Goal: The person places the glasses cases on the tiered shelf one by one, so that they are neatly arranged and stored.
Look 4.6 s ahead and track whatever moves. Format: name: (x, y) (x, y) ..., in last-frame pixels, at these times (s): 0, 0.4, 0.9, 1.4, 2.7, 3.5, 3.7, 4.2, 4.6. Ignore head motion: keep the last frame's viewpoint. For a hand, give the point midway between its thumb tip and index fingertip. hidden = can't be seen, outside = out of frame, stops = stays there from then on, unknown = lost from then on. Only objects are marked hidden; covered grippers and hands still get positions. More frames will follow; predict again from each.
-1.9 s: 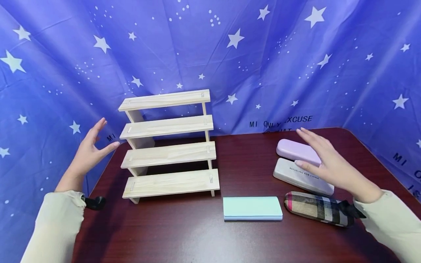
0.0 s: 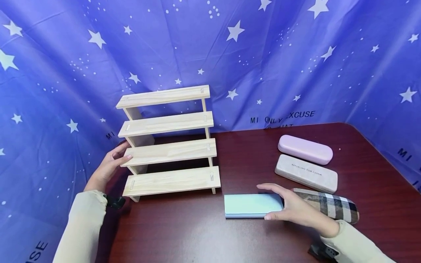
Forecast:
wooden tiered shelf: (170, 141) (170, 141) (169, 141) (170, 140) (181, 141) (209, 137) (213, 136) (220, 134) (225, 134)
light blue glasses case: (254, 205) (254, 205) (254, 205) (253, 205) (252, 210) (257, 202) (257, 199) (260, 193) (261, 178)
left hand: (134, 148) (133, 149) (129, 152) (129, 152) (141, 152) (168, 149) (172, 147) (179, 146) (184, 144)
right hand: (265, 203) (265, 204) (265, 207) (266, 206) (266, 214) (271, 205) (271, 203) (275, 194) (275, 179)

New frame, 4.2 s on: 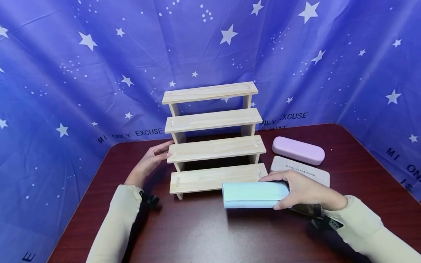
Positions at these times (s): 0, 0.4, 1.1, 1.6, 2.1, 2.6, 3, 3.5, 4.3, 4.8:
light blue glasses case: (256, 195) (256, 180) (250, 154) (247, 140) (239, 115) (232, 92) (223, 88) (219, 89) stops
right hand: (270, 196) (270, 181) (263, 153) (259, 136) (252, 113) (245, 90) (235, 85) (231, 85) (234, 82) (250, 80)

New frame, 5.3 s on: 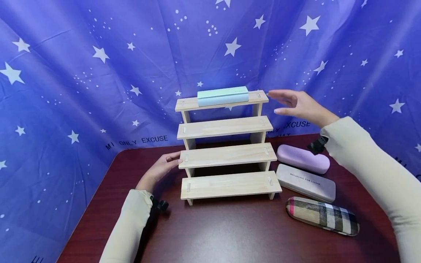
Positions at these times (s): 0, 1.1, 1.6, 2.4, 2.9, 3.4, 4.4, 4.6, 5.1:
plaid glasses case: (322, 216) (322, 216) (322, 216) (322, 216) (314, 211) (313, 211) (307, 210) (302, 208) (283, 192)
right hand: (276, 100) (306, 155) (321, 181) (331, 205) (329, 212) (328, 217) (327, 215) (323, 213) (309, 198)

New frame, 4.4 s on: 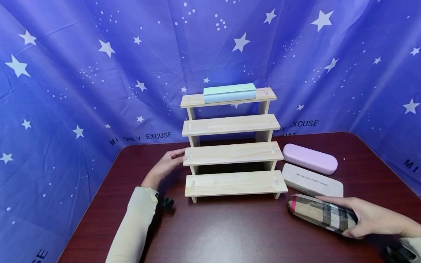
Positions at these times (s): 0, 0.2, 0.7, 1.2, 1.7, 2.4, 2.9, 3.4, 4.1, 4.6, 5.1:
plaid glasses case: (324, 215) (321, 213) (307, 199) (287, 166) (264, 142) (241, 122) (235, 120) stops
right hand: (335, 217) (332, 215) (317, 200) (298, 167) (275, 142) (249, 120) (242, 117) (241, 115) (244, 115) (255, 114) (279, 120)

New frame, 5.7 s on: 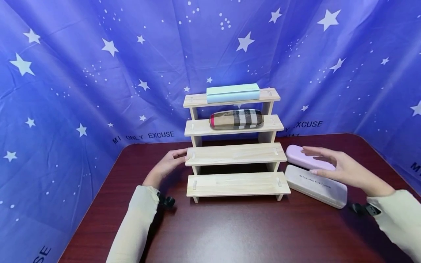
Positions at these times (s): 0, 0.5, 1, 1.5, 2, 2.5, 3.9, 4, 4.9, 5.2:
grey glasses case with lettering: (316, 186) (316, 186) (316, 186) (316, 186) (316, 187) (317, 186) (338, 174) (340, 172) (295, 161) (275, 156)
right hand: (311, 161) (318, 183) (321, 187) (326, 187) (330, 187) (330, 190) (357, 175) (358, 172) (310, 162) (289, 157)

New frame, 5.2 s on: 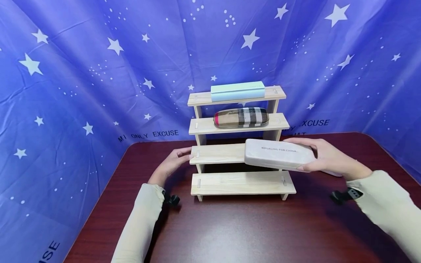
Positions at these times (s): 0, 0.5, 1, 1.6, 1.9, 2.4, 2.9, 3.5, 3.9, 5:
grey glasses case with lettering: (280, 155) (259, 152) (248, 149) (243, 149) stops
right hand: (295, 156) (273, 150) (262, 148) (258, 147) (256, 146) (259, 146) (277, 145) (314, 153) (326, 155) (329, 158)

